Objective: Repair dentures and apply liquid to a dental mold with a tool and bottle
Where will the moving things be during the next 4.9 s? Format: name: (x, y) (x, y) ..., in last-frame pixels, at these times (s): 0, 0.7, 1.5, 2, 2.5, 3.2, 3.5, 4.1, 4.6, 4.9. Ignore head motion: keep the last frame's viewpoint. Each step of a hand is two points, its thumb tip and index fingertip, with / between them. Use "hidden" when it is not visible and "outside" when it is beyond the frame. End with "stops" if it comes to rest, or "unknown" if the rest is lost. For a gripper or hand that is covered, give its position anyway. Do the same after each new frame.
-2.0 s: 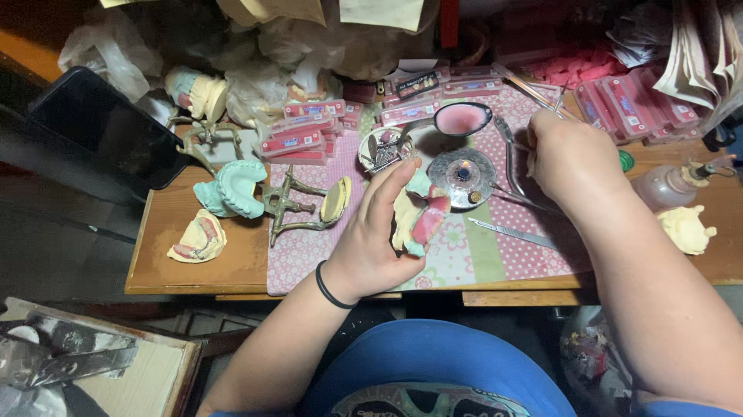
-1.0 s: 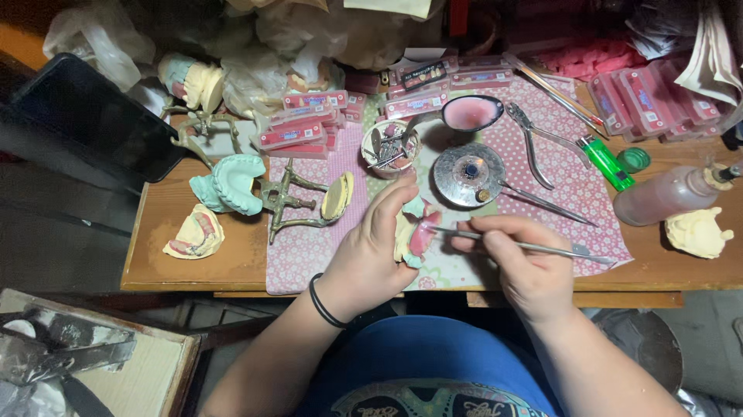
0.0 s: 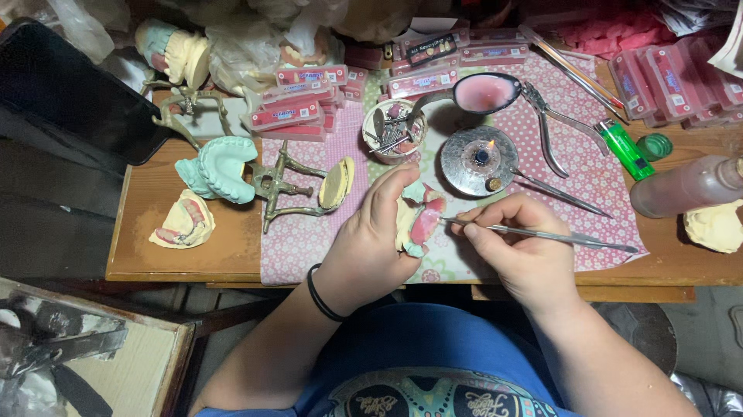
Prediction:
dental cast with pink wax denture: (419, 221) (418, 219) (417, 218) (417, 218) (416, 217) (416, 218) (412, 218) (427, 206) (422, 180) (420, 177)
slim metal wax carver: (540, 234) (534, 235) (528, 237) (534, 234) (530, 238) (523, 241) (551, 241) (631, 77) (644, 61) (647, 86)
left hand: (408, 249)/(412, 175) (406, 253)/(412, 174) (405, 251)/(410, 173) (410, 247)/(408, 174) (413, 243)/(408, 173) (409, 247)/(407, 173) (417, 253)/(402, 166) (446, 252)/(412, 147) (450, 229)/(398, 121) (435, 232)/(398, 115)
right hand: (467, 228)/(480, 228) (464, 227)/(477, 231) (463, 232)/(474, 235) (462, 232)/(475, 233) (460, 236)/(472, 237) (457, 239)/(469, 242) (469, 236)/(488, 237) (547, 92)/(558, 89) (551, 80)/(579, 76) (582, 82)/(608, 85)

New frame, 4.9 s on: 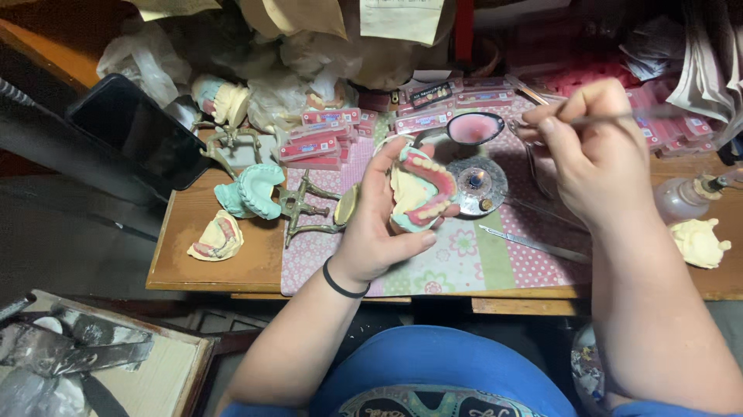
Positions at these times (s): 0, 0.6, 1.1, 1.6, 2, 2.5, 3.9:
dental cast with pink wax denture: (421, 191) (414, 188) (430, 229) (461, 224) (453, 225) (452, 229) (436, 205)
slim metal wax carver: (604, 119) (586, 291) (523, 266) (541, 270) (527, 272) (523, 267) (567, 114)
left hand: (434, 235)/(403, 143) (428, 242)/(405, 142) (418, 281)/(452, 186) (426, 254)/(446, 182) (439, 275)/(438, 170) (439, 257)/(425, 188) (447, 241)/(415, 165)
right hand: (551, 117)/(570, 119) (594, 262)/(515, 216) (470, 283)/(506, 246) (473, 275)/(540, 253) (459, 271)/(519, 265) (474, 258)/(517, 261) (575, 188)/(571, 184)

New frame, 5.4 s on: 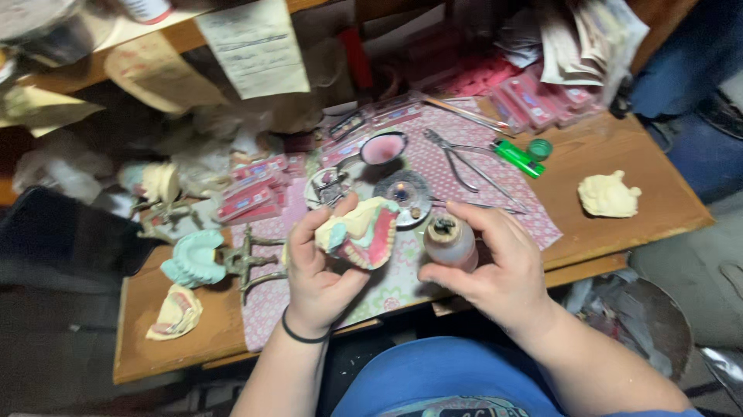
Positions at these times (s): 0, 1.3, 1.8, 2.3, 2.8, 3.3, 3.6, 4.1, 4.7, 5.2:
dental cast with pink wax denture: (360, 233) (356, 237) (354, 235) (341, 227) (338, 224) (340, 227) (344, 226) stops
plastic alcohol torch bottle: (449, 243) (442, 236) (568, 171) (561, 172) stops
pointed metal wax spatula: (478, 206) (478, 206) (478, 206) (478, 206) (450, 213) (444, 179) (449, 181) (450, 181) (433, 149) (433, 152)
left hand: (375, 262)/(329, 214) (360, 263)/(321, 208) (369, 269)/(316, 207) (362, 259)/(296, 201) (360, 254)/(296, 199) (356, 245)/(300, 204) (343, 248)/(314, 208) (349, 246)/(314, 198) (344, 249)/(312, 198) (343, 250)/(313, 200)
right hand: (422, 274)/(452, 207) (415, 268)/(443, 208) (540, 189)/(576, 161) (533, 203)/(538, 210) (462, 220)/(452, 186) (453, 171)/(444, 172) (463, 174)/(446, 176) (461, 176)/(447, 176) (445, 144)/(440, 142) (445, 144)/(437, 145)

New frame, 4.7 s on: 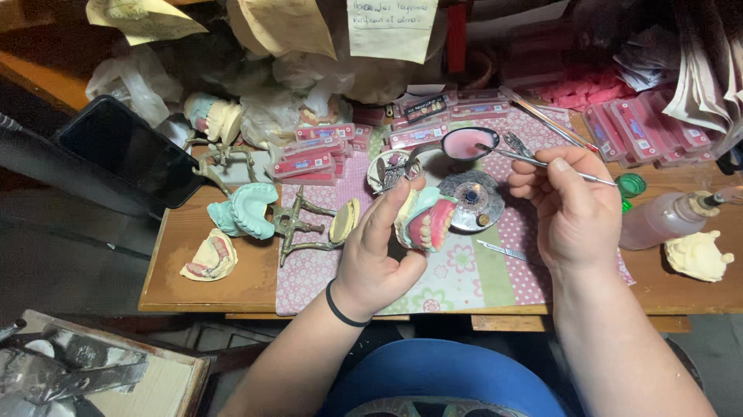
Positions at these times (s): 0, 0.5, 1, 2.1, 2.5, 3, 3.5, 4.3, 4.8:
pointed metal wax spatula: (546, 164) (543, 167) (539, 173) (520, 213) (521, 224) (520, 233) (525, 227) (543, 203) (538, 207)
right hand: (551, 160)/(544, 156) (549, 160)/(536, 158) (553, 169)/(535, 166) (541, 210)/(521, 206) (533, 222)/(517, 214) (528, 234)/(509, 225) (539, 228)/(520, 218) (556, 200)/(541, 197) (550, 201)/(530, 197)

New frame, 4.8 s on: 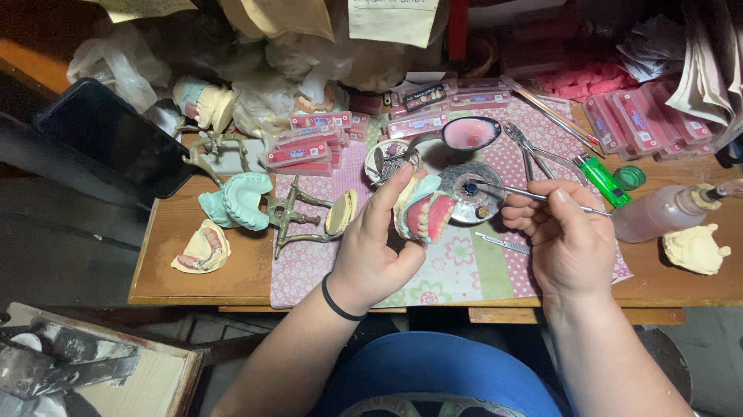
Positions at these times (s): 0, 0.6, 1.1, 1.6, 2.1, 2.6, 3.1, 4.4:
pointed metal wax spatula: (541, 198) (545, 203) (522, 229) (549, 201) (548, 156) (543, 157) (542, 158) (525, 235)
left hand: (411, 237)/(406, 170) (410, 236)/(409, 172) (408, 237)/(416, 171) (410, 237)/(405, 170) (413, 240)/(394, 171) (413, 238)/(391, 170) (419, 233)/(401, 180) (411, 239)/(405, 179)
right hand: (554, 192)/(533, 188) (556, 199)/(539, 193) (527, 233)/(508, 220) (552, 191)/(533, 191) (552, 153)/(540, 144) (549, 156)/(534, 147) (556, 158)/(537, 148) (529, 237)/(511, 225)

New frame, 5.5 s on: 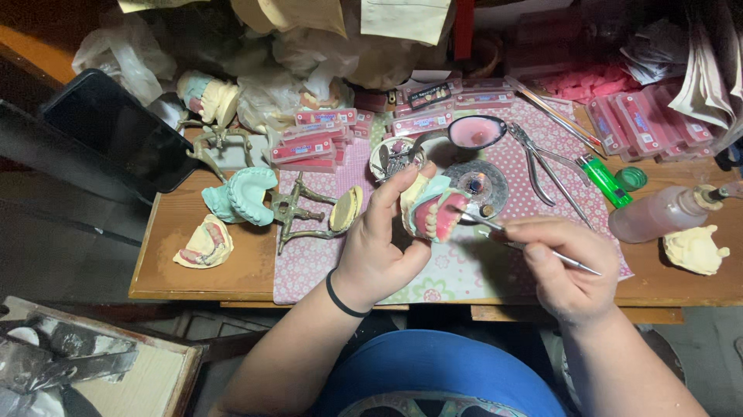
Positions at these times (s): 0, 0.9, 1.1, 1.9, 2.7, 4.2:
dental cast with pink wax denture: (434, 208) (431, 208) (431, 207) (418, 198) (419, 198) (424, 200)
pointed metal wax spatula: (528, 242) (538, 239) (538, 239) (548, 208) (549, 210) (533, 231)
left hand: (416, 237)/(413, 172) (426, 234)/(409, 171) (425, 237)/(407, 169) (432, 229)/(386, 156) (432, 228)/(387, 159) (427, 232)/(394, 155)
right hand: (533, 247)/(514, 234) (544, 247)/(527, 233) (549, 245)/(532, 232) (547, 200)/(537, 194) (549, 204)/(537, 197) (538, 238)/(515, 221)

